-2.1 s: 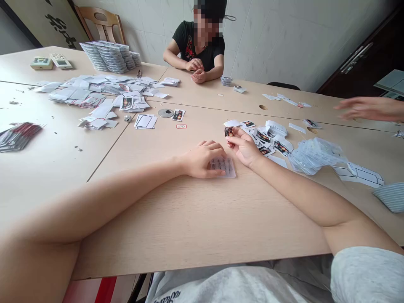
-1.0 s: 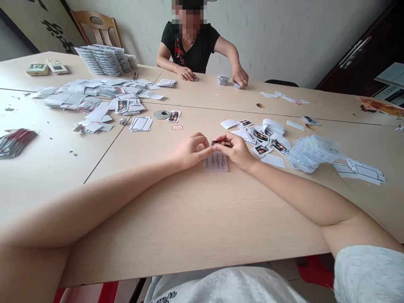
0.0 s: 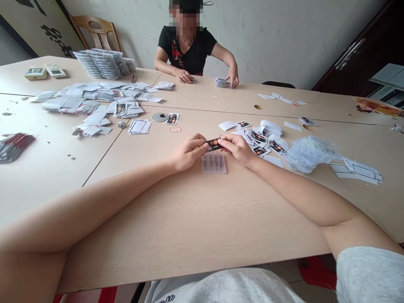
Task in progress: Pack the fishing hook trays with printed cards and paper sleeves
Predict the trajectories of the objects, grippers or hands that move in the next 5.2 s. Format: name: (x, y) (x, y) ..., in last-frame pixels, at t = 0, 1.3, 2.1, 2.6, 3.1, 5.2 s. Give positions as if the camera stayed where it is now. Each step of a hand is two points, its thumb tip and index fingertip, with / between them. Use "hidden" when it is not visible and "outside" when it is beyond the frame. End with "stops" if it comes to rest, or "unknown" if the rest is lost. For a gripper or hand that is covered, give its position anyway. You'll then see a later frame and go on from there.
clear plastic fishing hook tray: (214, 164) (214, 155) (217, 155) stops
black printed label sticker: (214, 145) (231, 149) (219, 152) (219, 152) (218, 152) (215, 152)
left hand: (209, 145)/(204, 158) (211, 166)/(210, 145) (210, 149)/(205, 151) (210, 150)/(207, 153) (213, 149)/(207, 153) (214, 149)/(206, 154)
right hand: (218, 140)/(220, 148) (230, 145)/(225, 150) (224, 153)/(226, 161) (226, 150)/(223, 158) (226, 150)/(223, 157) (348, 74)/(336, 76)

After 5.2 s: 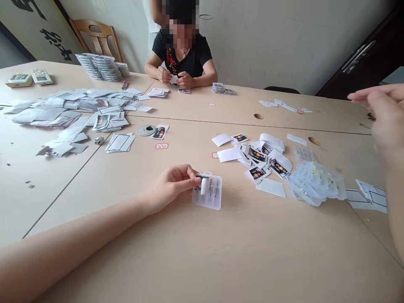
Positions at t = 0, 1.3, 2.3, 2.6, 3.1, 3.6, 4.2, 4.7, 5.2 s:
right hand: (377, 91)/(358, 90) (213, 182)/(218, 186) (217, 179)/(218, 183) (215, 178)/(219, 184) (212, 178)/(213, 180) (213, 180)/(216, 181) (215, 180)/(220, 185) (214, 177)/(224, 185) (215, 176)/(225, 186)

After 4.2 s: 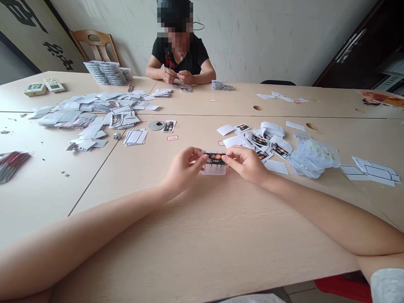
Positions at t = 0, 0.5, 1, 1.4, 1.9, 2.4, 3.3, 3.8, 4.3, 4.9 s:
clear plastic fishing hook tray: (214, 166) (214, 166) (214, 166) (214, 166) (214, 166) (214, 166) (214, 168) (213, 168) (214, 179) (219, 173)
black printed label sticker: (215, 158) (215, 158) (216, 159) (216, 158) (215, 159) (216, 159) (215, 159) (215, 157) (214, 168) (218, 162)
left hand: (210, 155)/(205, 160) (211, 154)/(204, 159) (212, 155)/(206, 160) (212, 155)/(206, 161) (212, 155)/(205, 162) (212, 155)/(205, 162) (210, 155)/(204, 160) (210, 154)/(196, 155) (219, 162)/(217, 170) (216, 158)/(215, 168)
right hand: (223, 158)/(228, 164) (222, 157)/(232, 163) (223, 156)/(232, 164) (224, 157)/(232, 165) (224, 158)/(233, 166) (224, 158)/(232, 166) (222, 155)/(242, 163) (224, 156)/(243, 165) (222, 165)/(238, 170) (224, 154)/(217, 168)

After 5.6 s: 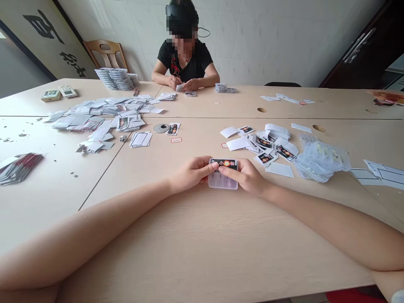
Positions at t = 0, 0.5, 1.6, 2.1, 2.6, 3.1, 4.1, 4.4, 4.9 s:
clear plastic fishing hook tray: (223, 175) (223, 176) (222, 178) (218, 166) (216, 170) (218, 166) (214, 170) (212, 172) (187, 112)
black printed label sticker: (223, 165) (224, 166) (223, 169) (222, 159) (221, 162) (222, 159) (217, 162) (216, 165) (190, 112)
left hand: (222, 165)/(217, 174) (225, 171)/(221, 177) (216, 156)/(216, 176) (207, 155)/(204, 151) (211, 153)/(209, 163) (212, 154)/(211, 164) (205, 162)/(195, 174) (209, 194)/(205, 202) (215, 175)/(212, 160)
right hand: (220, 169)/(219, 176) (224, 163)/(226, 175) (226, 158)/(224, 176) (227, 156)/(227, 173) (228, 157)/(228, 176) (221, 171)/(223, 171) (221, 165)/(225, 156) (217, 196)/(224, 200) (212, 187)/(212, 161)

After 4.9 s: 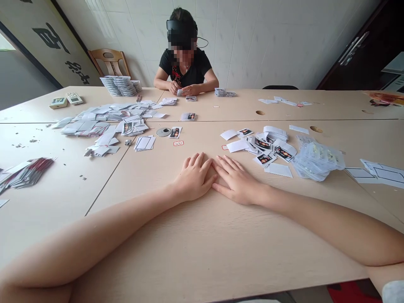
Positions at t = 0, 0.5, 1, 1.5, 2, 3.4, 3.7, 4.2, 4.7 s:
left hand: (216, 176)/(213, 161) (216, 175)/(213, 161) (217, 175)/(213, 162) (216, 175)/(212, 162) (215, 175)/(212, 163) (184, 142)/(180, 136) (184, 144)/(181, 138) stops
right hand: (213, 187)/(213, 162) (258, 161)/(252, 140) (322, 155)/(322, 132) (319, 160)/(311, 131) (316, 155)/(320, 122) (274, 146)/(271, 142) (272, 157)/(270, 158) (287, 149)/(285, 148) (261, 151)/(256, 133)

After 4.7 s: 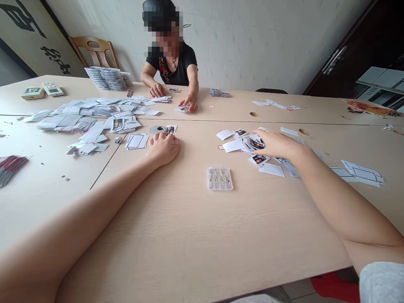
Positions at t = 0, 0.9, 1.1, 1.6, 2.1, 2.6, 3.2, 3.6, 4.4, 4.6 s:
white card with black printed label: hidden (251, 147) (251, 147) (250, 146) (248, 141) (220, 135) (197, 145) (195, 146) (201, 149) (212, 144)
white card with black printed label: hidden hidden hidden hidden (246, 140) (218, 135) (196, 147) (193, 148) (188, 146) (179, 144)
left hand: (180, 143)/(177, 140) (179, 144)/(176, 139) (180, 143)/(176, 139) (179, 144)/(176, 140) (178, 144)/(175, 138) (178, 143)/(177, 138) (200, 147)/(196, 151) (198, 149)/(195, 148) (189, 139)/(190, 145) (181, 138)/(179, 143)
right hand: (256, 152)/(252, 135) (265, 147)/(266, 136) (254, 150)/(245, 139) (245, 151)/(239, 138) (244, 146)/(243, 136) (222, 123)/(223, 130) (201, 147)/(202, 147) (200, 150)/(201, 149) (208, 143)/(206, 147) (218, 138)/(219, 143)

